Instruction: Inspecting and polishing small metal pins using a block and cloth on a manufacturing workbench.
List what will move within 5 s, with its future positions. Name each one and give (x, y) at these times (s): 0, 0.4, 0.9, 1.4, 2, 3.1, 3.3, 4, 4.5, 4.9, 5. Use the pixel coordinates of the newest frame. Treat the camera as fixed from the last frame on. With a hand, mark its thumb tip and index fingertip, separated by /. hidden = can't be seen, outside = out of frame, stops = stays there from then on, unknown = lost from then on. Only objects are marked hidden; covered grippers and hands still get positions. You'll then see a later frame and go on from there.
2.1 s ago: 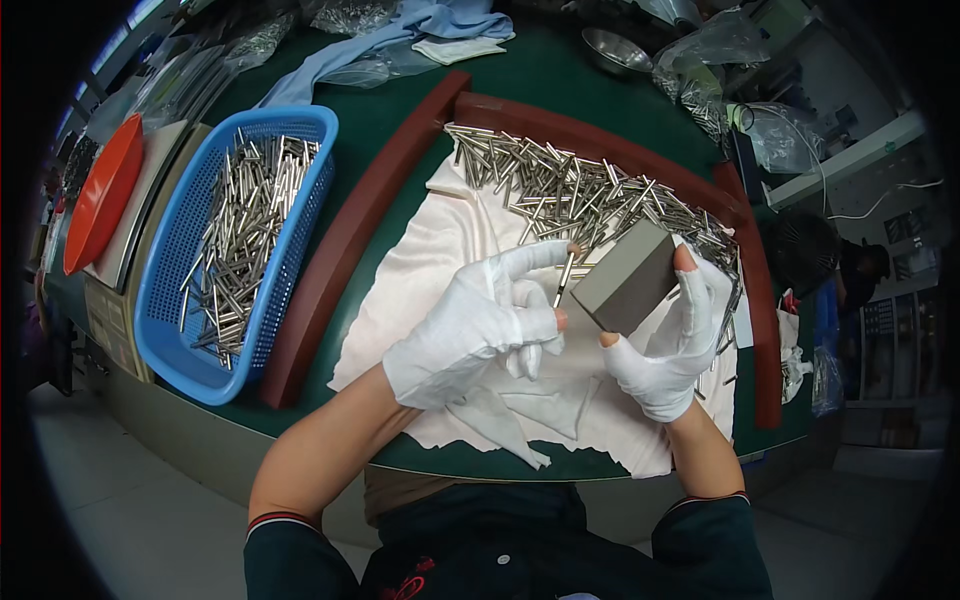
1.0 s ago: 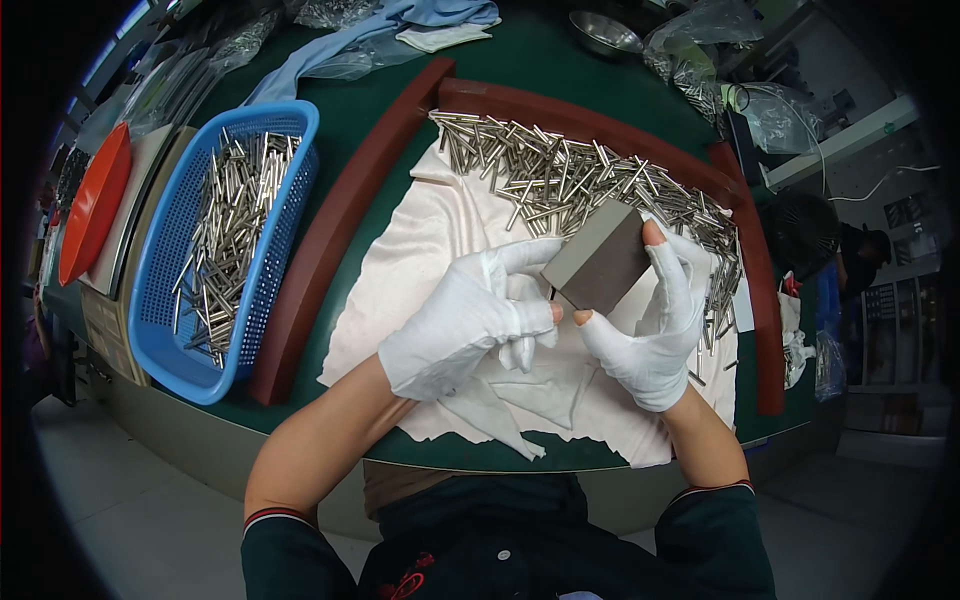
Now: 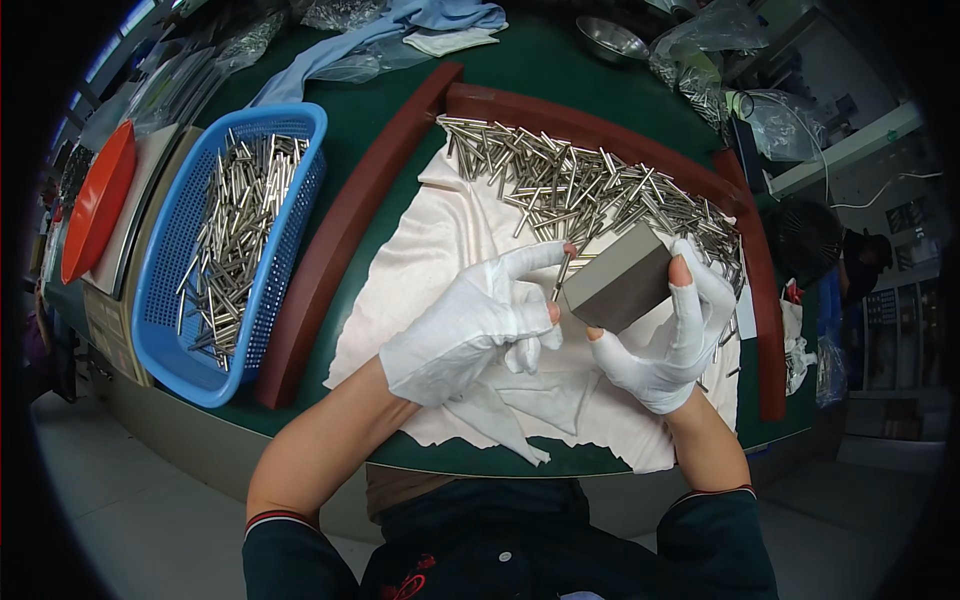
grey rectangular polishing block: (618, 279) (616, 278) (617, 281) (601, 259) (604, 253) (587, 269) (600, 262) (643, 247) (744, 209) (753, 205) (762, 211)
small metal pin: (561, 277) (573, 272) (569, 285) (557, 291) (555, 284) (545, 306) (551, 296) (538, 260) hidden hidden hidden
left hand: (566, 305)/(560, 257) (569, 328)/(577, 268) (563, 330)/(568, 263) (559, 309)/(563, 253) (556, 298)/(553, 250) (549, 324)/(542, 266) (557, 315)/(545, 257) (540, 306)/(532, 225) (254, 306)/(236, 223) (181, 226)/(184, 202) (313, 178)/(325, 160)
right hand: (596, 324)/(671, 250) (586, 325)/(669, 257) (589, 327)/(666, 250) (585, 319)/(646, 220) (586, 308)/(646, 218) (581, 318)/(629, 227) (582, 314)/(654, 231) (619, 289)/(696, 218) (741, 215)/(756, 212) (752, 209)/(759, 208) (758, 213)/(766, 215)

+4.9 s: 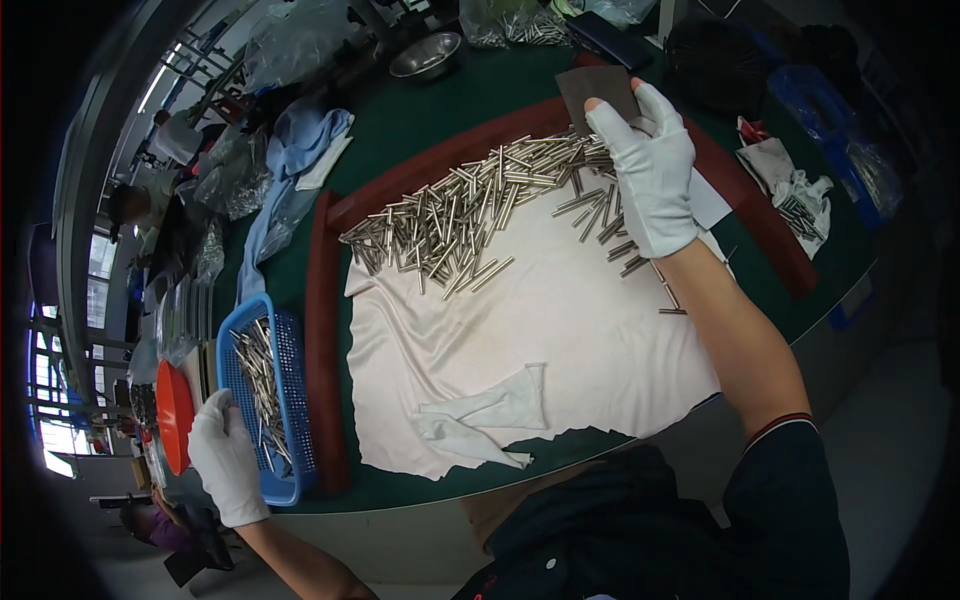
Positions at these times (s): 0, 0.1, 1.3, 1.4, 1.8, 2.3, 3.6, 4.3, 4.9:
grey rectangular polishing block: (597, 94) (612, 90) (570, 118) (553, 131) (533, 173) (535, 180) (463, 288) (447, 290) (459, 294)
small metal pin: hidden hidden (446, 229) (418, 260) (404, 305) (398, 311) (440, 316) (460, 344) (451, 344)
left hand: (223, 408)/(218, 394) (256, 356)/(255, 344) (447, 251)/(452, 246) (414, 281)/(427, 266) (386, 327)/(406, 293) (388, 332)/(411, 299) (442, 348)/(444, 292) (444, 359)/(464, 304) (455, 365)/(474, 324)
right hand: (581, 106)/(621, 87) (593, 101)/(634, 85) (555, 133)/(598, 102) (542, 148)/(583, 111) (519, 196)/(557, 144) (523, 197)/(558, 147) (496, 330)/(449, 241) (482, 339)/(441, 242) (490, 341)/(448, 243)

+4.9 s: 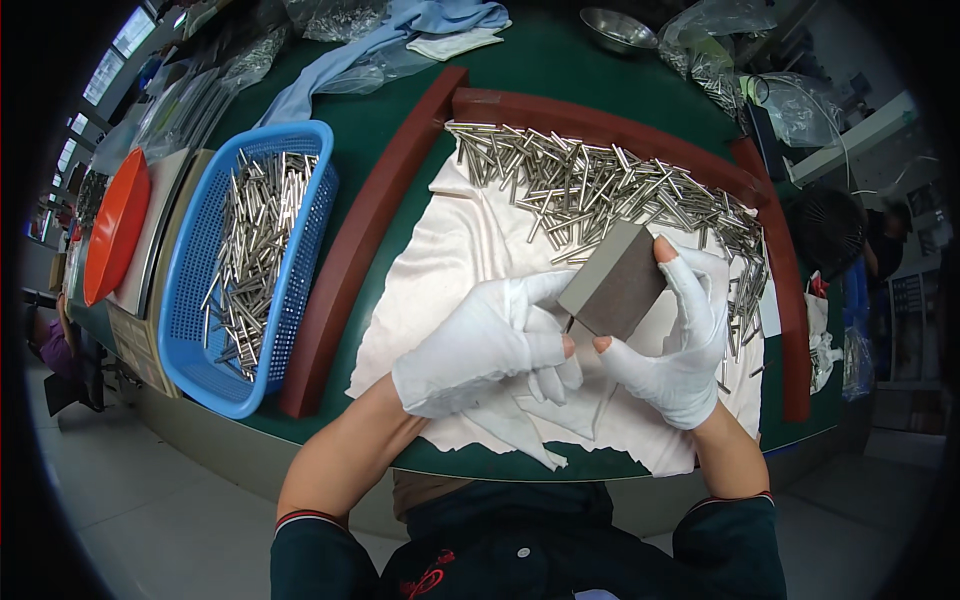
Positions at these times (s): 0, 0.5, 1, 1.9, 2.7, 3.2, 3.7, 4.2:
grey rectangular polishing block: (614, 280) (616, 278) (623, 280) (618, 272) (621, 270) (628, 267) (625, 268) (622, 274)
left hand: (583, 352)/(592, 313) (572, 339)/(579, 286) (585, 343)/(594, 302) (585, 341)/(593, 286) (576, 335)/(591, 284) (573, 331)/(593, 282) (577, 347)/(595, 295) (587, 338)/(595, 273)
right hand: (599, 338)/(655, 234) (597, 331)/(656, 232) (597, 330)/(667, 232) (602, 331)/(672, 232) (603, 323)/(676, 230) (600, 325)/(683, 229) (600, 327)/(685, 233) (598, 328)/(682, 239)

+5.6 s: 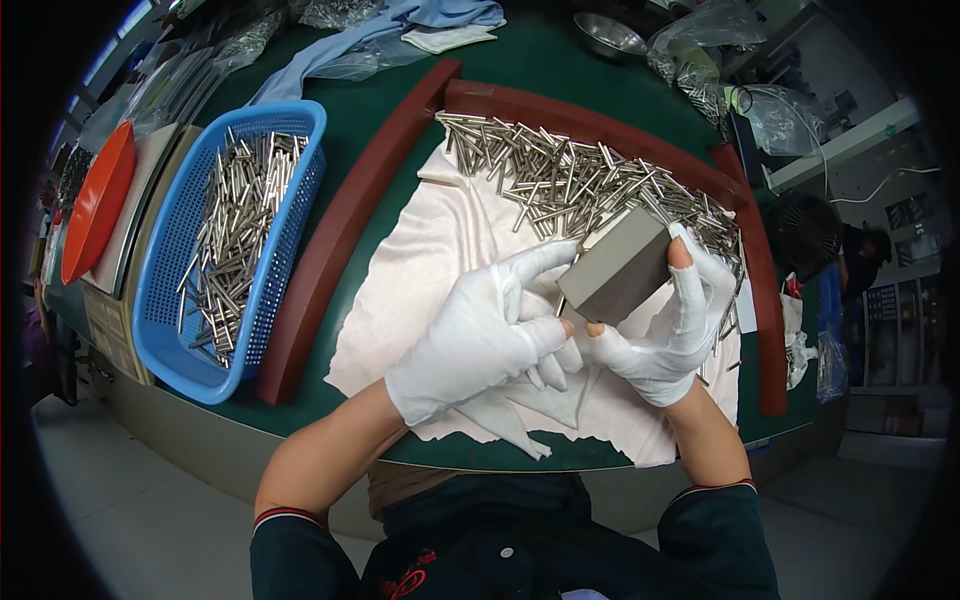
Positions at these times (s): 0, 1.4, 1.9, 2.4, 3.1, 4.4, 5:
grey rectangular polishing block: (615, 267) (614, 270) (611, 274) (625, 254) (599, 261) (596, 262) (591, 258)
small metal pin: (566, 295) (567, 286) (566, 293) (557, 273) (558, 303) (540, 290) (543, 289)
left hand: (561, 329)/(562, 259) (563, 334)/(567, 263) (563, 334)/(567, 271) (550, 306)/(556, 250) (567, 312)/(566, 265) (553, 295)/(537, 243) (552, 297)/(548, 253)
right hand: (582, 322)/(668, 238) (585, 323)/(660, 232) (585, 329)/(651, 231) (606, 306)/(670, 220) (581, 318)/(647, 222) (582, 310)/(638, 224) (577, 312)/(621, 221)

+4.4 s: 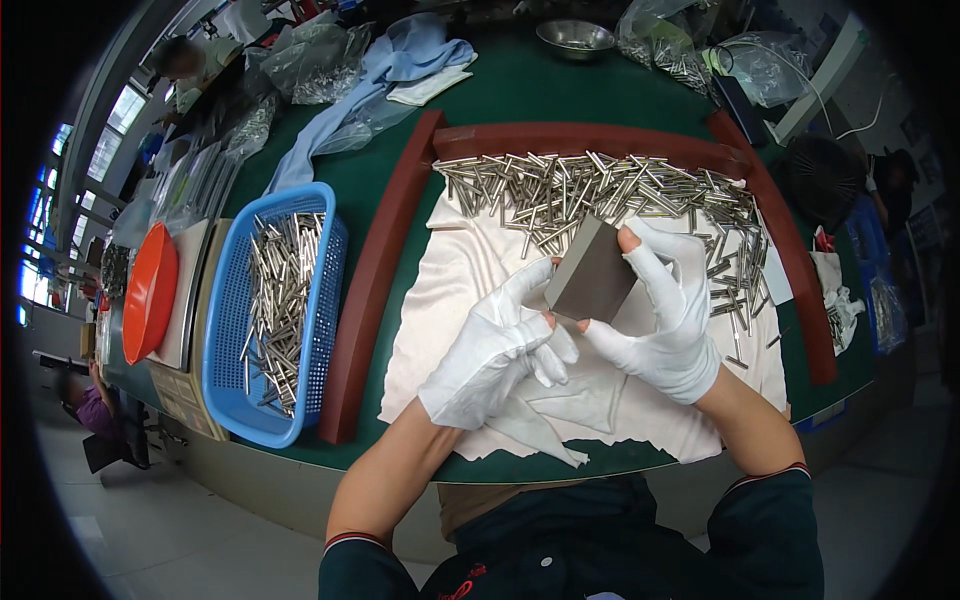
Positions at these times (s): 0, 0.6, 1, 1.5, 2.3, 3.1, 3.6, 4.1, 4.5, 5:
grey rectangular polishing block: (591, 271) (590, 268) (591, 271) (590, 278) (615, 258) (636, 229) (649, 211) (654, 209) (658, 201) (684, 180)
small metal pin: (550, 307) (552, 306) (553, 312) (560, 323) (527, 271) (474, 245) (442, 290) (425, 281) (423, 301) hidden
left hand: (557, 311)/(544, 263) (554, 314)/(555, 271) (560, 324)/(552, 271) (559, 338)/(552, 282) (527, 304)/(507, 244) (460, 277)/(460, 248) (415, 280)/(416, 271) (399, 302)/(427, 286) (399, 328)/(406, 310) (263, 369)/(261, 364)
right hand: (593, 318)/(617, 226) (591, 320)/(608, 225) (594, 317)/(612, 228) (603, 325)/(606, 232) (618, 303)/(638, 217) (626, 277)/(666, 191) (636, 255)/(679, 180) (649, 244)/(684, 178) (647, 234)/(684, 176) (673, 199)/(704, 162)

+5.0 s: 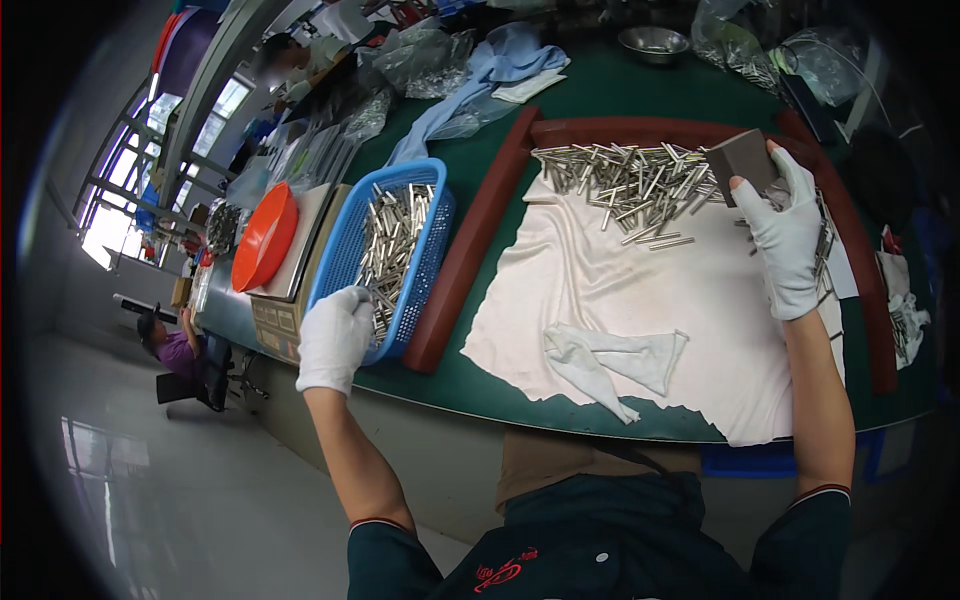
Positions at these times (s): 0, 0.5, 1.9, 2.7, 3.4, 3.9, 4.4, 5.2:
grey rectangular polishing block: (741, 163) (794, 145) (734, 194) (732, 194) (731, 195) (730, 197) (660, 233) (654, 228)
small metal pin: hidden hidden (572, 220) (572, 221) (575, 226) (579, 225) (622, 251) (628, 269)
left hand: (365, 301)/(364, 298) (646, 199)/(649, 193) (573, 240)/(574, 227) (566, 246)/(574, 222) (567, 247)/(575, 219) (571, 242)/(578, 206) (614, 272)/(622, 233) (625, 270)/(646, 247)
right hand: (729, 180)/(760, 148) (792, 148)/(811, 149) (728, 201)/(752, 175) (726, 202)/(751, 176) (725, 203)/(749, 176) (723, 212)/(749, 177) (665, 283)/(678, 191) (657, 282)/(672, 185)

